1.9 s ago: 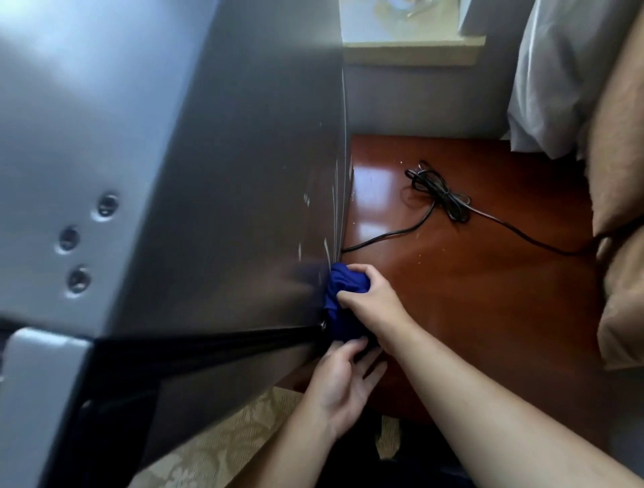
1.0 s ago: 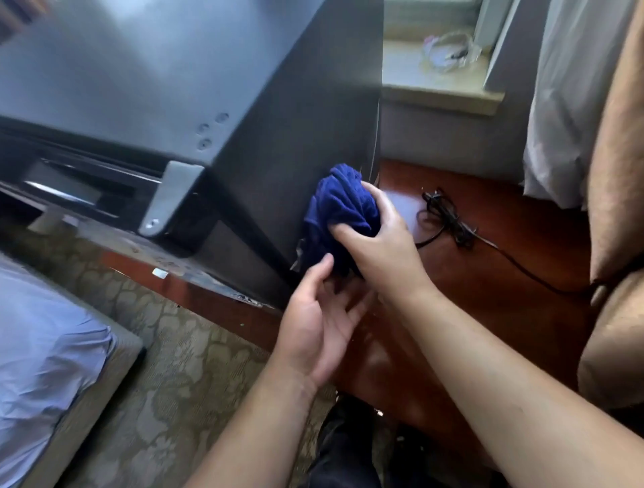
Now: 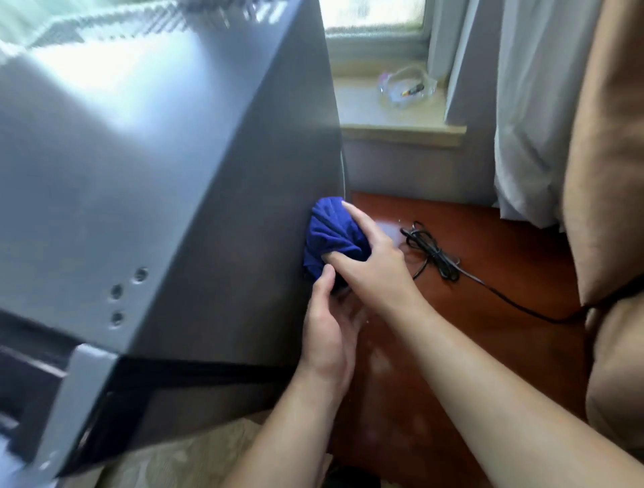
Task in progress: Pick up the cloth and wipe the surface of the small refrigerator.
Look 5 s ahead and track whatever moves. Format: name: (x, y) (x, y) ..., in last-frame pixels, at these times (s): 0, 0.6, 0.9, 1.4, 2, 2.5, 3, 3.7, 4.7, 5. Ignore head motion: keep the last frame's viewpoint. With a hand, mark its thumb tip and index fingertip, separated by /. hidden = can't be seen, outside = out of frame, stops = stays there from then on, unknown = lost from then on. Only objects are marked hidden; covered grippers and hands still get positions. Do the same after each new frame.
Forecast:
blue cloth: (332, 236) (337, 316) (341, 316) (351, 161) (350, 275) (349, 228) (360, 255) (351, 242) (256, 188) (108, 295)
left hand: (335, 271)/(363, 261) (328, 331)/(343, 323) (332, 323)/(349, 319) (336, 180)/(364, 173) (358, 288)/(363, 281) (362, 251)/(367, 238) (364, 281)/(355, 267) (363, 277)/(348, 251) unknown
right hand: (327, 259)/(336, 206) (331, 333)/(337, 291) (340, 330)/(345, 294) (351, 174)/(354, 133) (350, 286)/(347, 262) (349, 230)/(350, 204) (356, 244)/(352, 237) (353, 233)/(351, 219) (261, 279)/(221, 180) (139, 406)/outside

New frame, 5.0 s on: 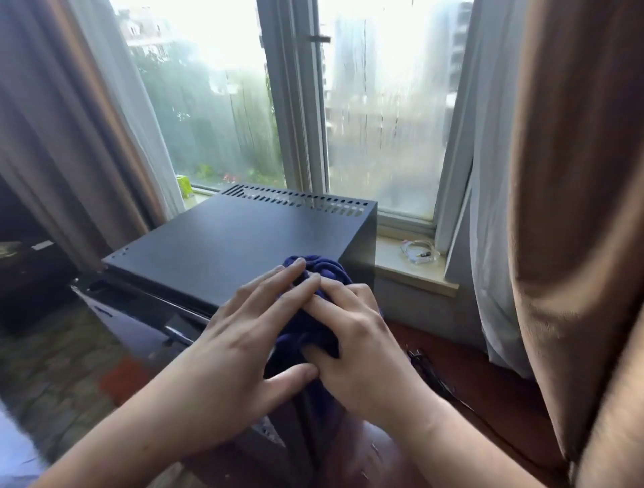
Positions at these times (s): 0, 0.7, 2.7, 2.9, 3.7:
blue cloth: (317, 302) (198, 278) hidden (155, 297) (130, 239)
left hand: (322, 372)/(321, 272) (180, 305)/(203, 262) unknown
right hand: (309, 346)/(283, 294) (172, 303)/(198, 249) (121, 319)/(116, 307) (103, 309)/(102, 296) (72, 267)/(97, 256)

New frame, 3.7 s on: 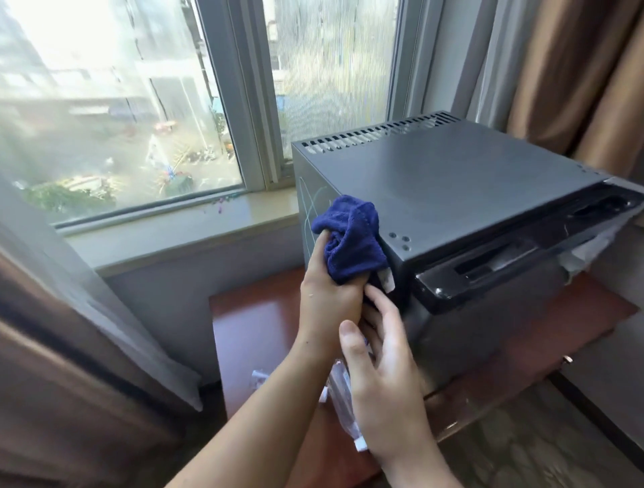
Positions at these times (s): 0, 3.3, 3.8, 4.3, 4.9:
blue cloth: (351, 237) (297, 199) (315, 265) (366, 352) (308, 262)
left hand: (363, 265)/(356, 235) (287, 207)/(286, 175) (309, 274)/(311, 249) (355, 357)/(357, 317) (297, 257)/(303, 241)

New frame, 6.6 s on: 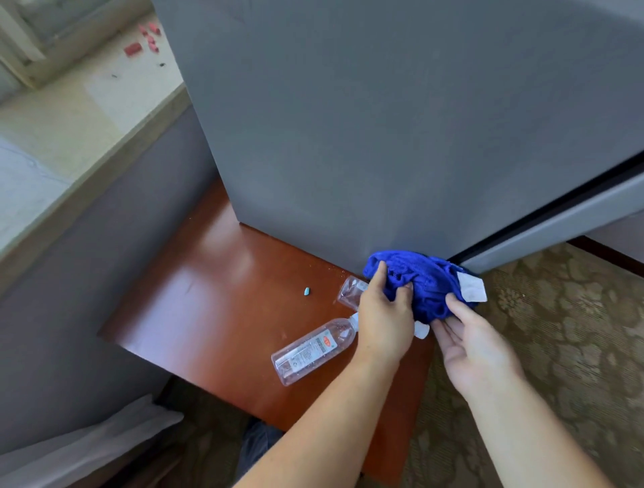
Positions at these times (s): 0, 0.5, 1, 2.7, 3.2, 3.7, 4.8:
blue cloth: (421, 283) (236, 185) (332, 243) (350, 253) (363, 274) (429, 299) (498, 165)
clear plastic water bottle: (314, 350) (314, 350) (314, 350) hidden (257, 289) stops
clear plastic water bottle: (356, 295) (356, 295) (373, 298) hidden (297, 272) stops
left hand: (399, 281)/(378, 258) (216, 186)/(209, 169) (308, 240)/(320, 234) (319, 246)/(324, 239) (366, 274)/(366, 264) (423, 305)/(423, 293) (574, 170)/(528, 135)
right hand: (437, 296)/(436, 292) (249, 201)/(248, 196) (386, 310)/(379, 292) unknown

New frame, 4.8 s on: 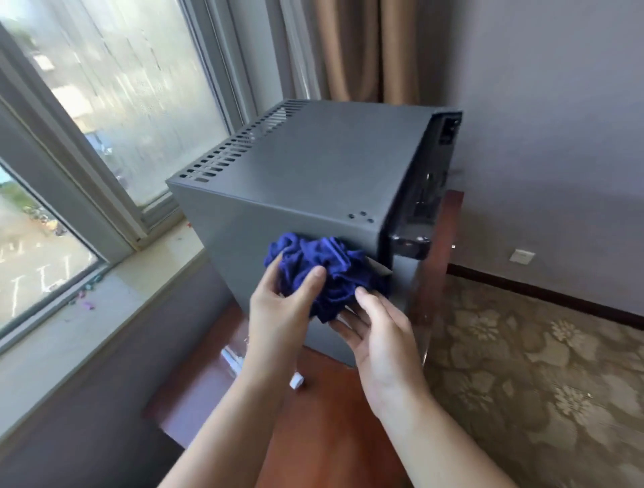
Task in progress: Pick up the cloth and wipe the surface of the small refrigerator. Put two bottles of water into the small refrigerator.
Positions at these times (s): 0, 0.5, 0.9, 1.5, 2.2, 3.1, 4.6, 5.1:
blue cloth: (324, 272) (439, 218) (401, 278) (310, 414) (310, 422) stops
clear plastic water bottle: (233, 360) (233, 360) (233, 360) (233, 360) (236, 370) (258, 381) (401, 359) (511, 420)
clear plastic water bottle: (268, 353) (268, 353) (268, 353) (268, 353) (261, 355) (282, 359) (436, 316) (557, 350)
small refrigerator door: (423, 216) (423, 216) (423, 216) (423, 216) (423, 216) (423, 216) (431, 230) (487, 239)
left hand: (325, 273)/(315, 260) (451, 239)/(406, 190) (424, 327)/(402, 279) (316, 427)/(287, 405) (278, 397)/(281, 395) (285, 406)/(280, 378) (437, 294)/(406, 279) (556, 296)/(528, 288)
right hand: (360, 295)/(346, 283) (473, 267)/(461, 237) (430, 323)/(422, 328) (339, 441)/(346, 415) (296, 389)/(283, 381) (304, 382)/(290, 368) (414, 285)/(400, 256) (562, 308)/(522, 278)

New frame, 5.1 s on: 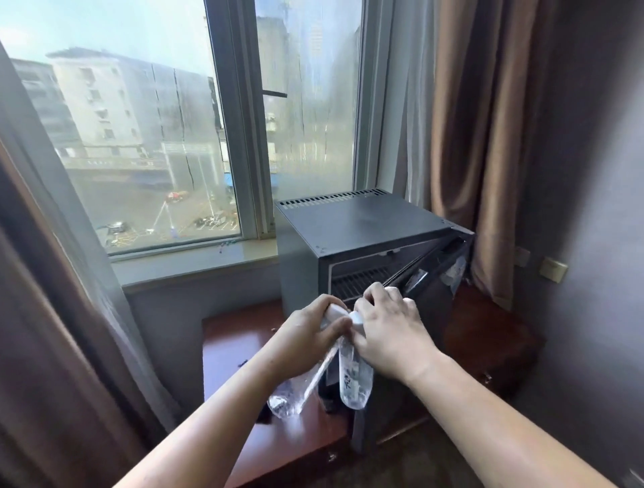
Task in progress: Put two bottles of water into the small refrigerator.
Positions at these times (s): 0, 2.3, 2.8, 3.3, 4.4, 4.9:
clear plastic water bottle: (301, 382) hidden hidden (337, 293) (379, 313) (379, 313)
clear plastic water bottle: (354, 370) hidden hidden (352, 302) (372, 306) (372, 306)
small refrigerator door: (418, 322) (453, 352) stops

